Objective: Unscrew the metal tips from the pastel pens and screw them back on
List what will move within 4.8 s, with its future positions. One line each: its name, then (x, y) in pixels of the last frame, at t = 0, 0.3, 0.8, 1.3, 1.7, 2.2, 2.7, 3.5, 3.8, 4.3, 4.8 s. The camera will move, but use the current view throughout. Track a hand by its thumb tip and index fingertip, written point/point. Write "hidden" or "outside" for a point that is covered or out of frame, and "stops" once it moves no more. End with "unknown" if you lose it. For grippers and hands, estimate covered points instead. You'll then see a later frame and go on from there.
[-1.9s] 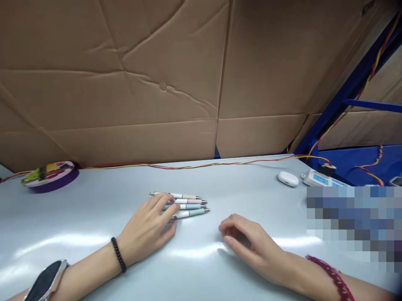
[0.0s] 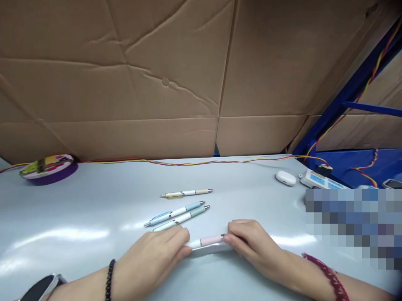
pink and white pen: (194, 244) (195, 247) (194, 245) (193, 242) (193, 243) (192, 242) (192, 243) (192, 243) (191, 243) (189, 251) (204, 253)
metal pen tip: (224, 237) (223, 238) (222, 238) (221, 231) (221, 230) (221, 228) (222, 232) (223, 232) (226, 226) (218, 243) (215, 252)
left hand: (192, 246)/(180, 258) (191, 243)/(182, 258) (194, 240)/(179, 258) (196, 241)/(180, 263) (195, 238)/(180, 271) (193, 233)/(185, 264) (193, 235)/(185, 265) (193, 235)/(184, 264) (194, 236)/(183, 264) (194, 262)/(203, 243) (190, 262)/(207, 255)
right hand: (221, 235)/(238, 252) (222, 235)/(229, 254) (222, 237)/(227, 251) (221, 230)/(221, 240) (221, 229)/(218, 237) (220, 228)/(213, 233) (224, 236)/(212, 233) (226, 232)/(222, 229) (229, 225)/(229, 229) (220, 243)/(223, 246) (215, 261)/(217, 257)

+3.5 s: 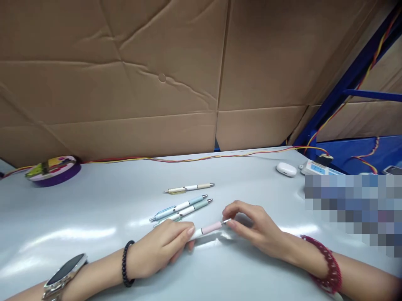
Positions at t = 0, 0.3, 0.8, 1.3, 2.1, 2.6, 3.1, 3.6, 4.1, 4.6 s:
pink and white pen: (197, 233) (196, 233) (194, 240) (209, 242) (184, 235) (180, 239) (179, 240) (182, 237) (183, 235) (180, 234)
metal pen tip: (226, 222) (228, 216) (221, 232) (219, 241) (224, 204) stops
left hand: (197, 226)/(190, 253) (198, 227)/(189, 253) (199, 250)/(207, 233) (195, 251)/(211, 244) (194, 231)/(201, 224) (194, 237)/(193, 238) (191, 235)/(193, 236) (194, 235)/(184, 243) (192, 237)/(193, 229) (192, 237)/(183, 237)
right hand: (229, 222)/(225, 220) (232, 215)/(232, 219) (224, 232)/(226, 235) (219, 249)/(221, 245) (235, 213)/(223, 204) (232, 235)/(216, 213) (231, 247)/(209, 222) (232, 251)/(209, 228) (228, 247)/(206, 222) (235, 223)/(220, 208)

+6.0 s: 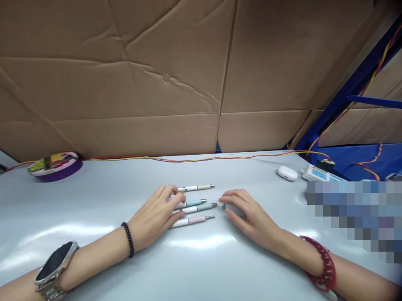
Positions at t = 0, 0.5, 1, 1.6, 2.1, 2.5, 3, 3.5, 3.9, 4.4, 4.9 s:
green and white pen: (190, 210) (193, 210) (200, 239) (195, 240) (196, 239) (196, 237) (195, 238) (192, 240) (194, 244) (193, 246) (196, 237)
metal pen tip: (214, 205) (226, 210) (235, 236) (229, 235) (227, 233) (227, 233) (226, 234) (226, 236) (227, 241) (228, 240) (231, 233)
left hand: (183, 209)/(183, 208) (182, 210)/(184, 215) (190, 244)/(193, 246) (196, 244)/(191, 244) (194, 240)/(191, 249) (193, 229)/(205, 225) (197, 237)/(197, 247) (198, 250)/(191, 244) (196, 247)/(184, 257) (199, 249)/(192, 246) (193, 235)/(199, 238)
right hand: (229, 210)/(219, 203) (238, 210)/(231, 215) (236, 238)/(247, 251) (231, 239)/(227, 242) (230, 237)/(228, 239) (224, 243)/(217, 223) (234, 241)/(226, 248) (233, 240)/(226, 246) (237, 244)/(228, 251) (237, 245)/(228, 250) (240, 238)/(231, 241)

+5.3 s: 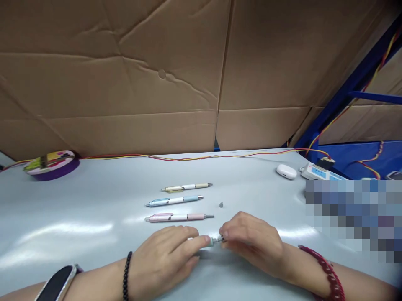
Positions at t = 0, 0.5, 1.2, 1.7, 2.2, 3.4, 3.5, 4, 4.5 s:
green and white pen: (195, 241) (204, 242) (173, 242) (169, 242) (189, 230) (176, 226) stops
blue and white pen: (175, 201) (175, 201) (175, 201) (175, 201) (175, 201) (199, 262) (195, 257) (196, 248) (192, 253)
metal pen tip: (222, 239) (219, 238) (227, 221) stops
metal pen tip: (201, 197) (201, 197) (201, 197) (201, 197) (201, 197) hidden hidden (232, 246) (232, 252)
left hand: (192, 251)/(207, 242) (191, 249)/(209, 243) (176, 246)/(186, 235) (164, 248)/(176, 235) (185, 233)/(196, 232) (194, 259)/(188, 263) (200, 278)/(187, 259) (192, 241)/(182, 262) (195, 254)/(190, 262)
right hand: (229, 245)/(222, 244) (231, 242)/(221, 247) (228, 224)/(219, 222) (228, 222)/(219, 218) (229, 224)/(219, 223) (232, 265)/(242, 273) (228, 253)/(238, 266) (234, 268)/(231, 254) (230, 265)/(226, 246)

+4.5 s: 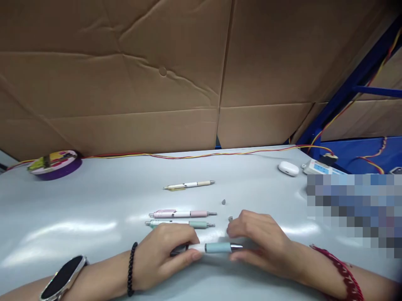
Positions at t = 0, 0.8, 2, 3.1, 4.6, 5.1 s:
blue and white pen: (197, 248) (195, 240) (208, 240) (205, 224) (172, 203) (172, 203)
cream and white pen: (189, 185) (189, 185) (189, 185) (189, 185) (214, 242) (215, 244)
metal pen tip: (236, 247) (231, 235) (231, 240) (241, 215) (238, 212) (238, 212)
metal pen tip: (212, 181) (212, 181) (212, 181) (212, 181) (253, 233) (245, 240)
left hand: (199, 249)/(194, 257) (200, 241)/(201, 239) (188, 244)/(214, 235) (188, 232)/(208, 222) (197, 243)/(188, 249) (200, 254)/(189, 257)
right hand: (235, 260)/(229, 241) (231, 240)/(234, 243) (237, 248)/(231, 242) (240, 215)/(252, 229) (246, 213)/(261, 235) (242, 218)/(262, 244)

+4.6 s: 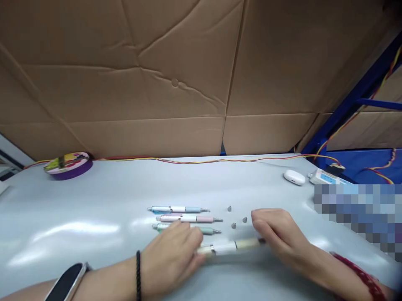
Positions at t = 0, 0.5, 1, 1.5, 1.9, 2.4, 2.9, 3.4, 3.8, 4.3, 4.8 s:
blue and white pen: (178, 209) (178, 209) (178, 209) (178, 209) (178, 209) (178, 209) (178, 209) (178, 209) (178, 209) (184, 204) (182, 182)
cream and white pen: (223, 247) (223, 249) (211, 262) (204, 255) (206, 248) (202, 245) (200, 252) (195, 232) (193, 229) (186, 231) (186, 231)
metal pen tip: (262, 241) (254, 246) (245, 251) (242, 247) (237, 242) (238, 238) (243, 220) (247, 208) (242, 214) (228, 216) (228, 216)
left hand: (205, 248)/(196, 254) (208, 260)/(197, 263) (214, 268)/(202, 282) (205, 260)/(204, 261) (203, 247)/(208, 260) (204, 246)/(212, 241) (202, 255)/(208, 255) (187, 226)/(191, 230) (192, 224)/(196, 220) (184, 203)/(179, 209) (177, 185)/(176, 190)
right hand: (255, 220)/(269, 243) (251, 225)/(270, 253) (249, 271)/(244, 258) (244, 258)/(241, 250) (242, 250)/(238, 245) (241, 240)/(238, 242) (256, 222)/(268, 242) (260, 207)/(254, 213) (254, 213)/(238, 212) (247, 206)/(250, 213) (242, 211)/(231, 211)

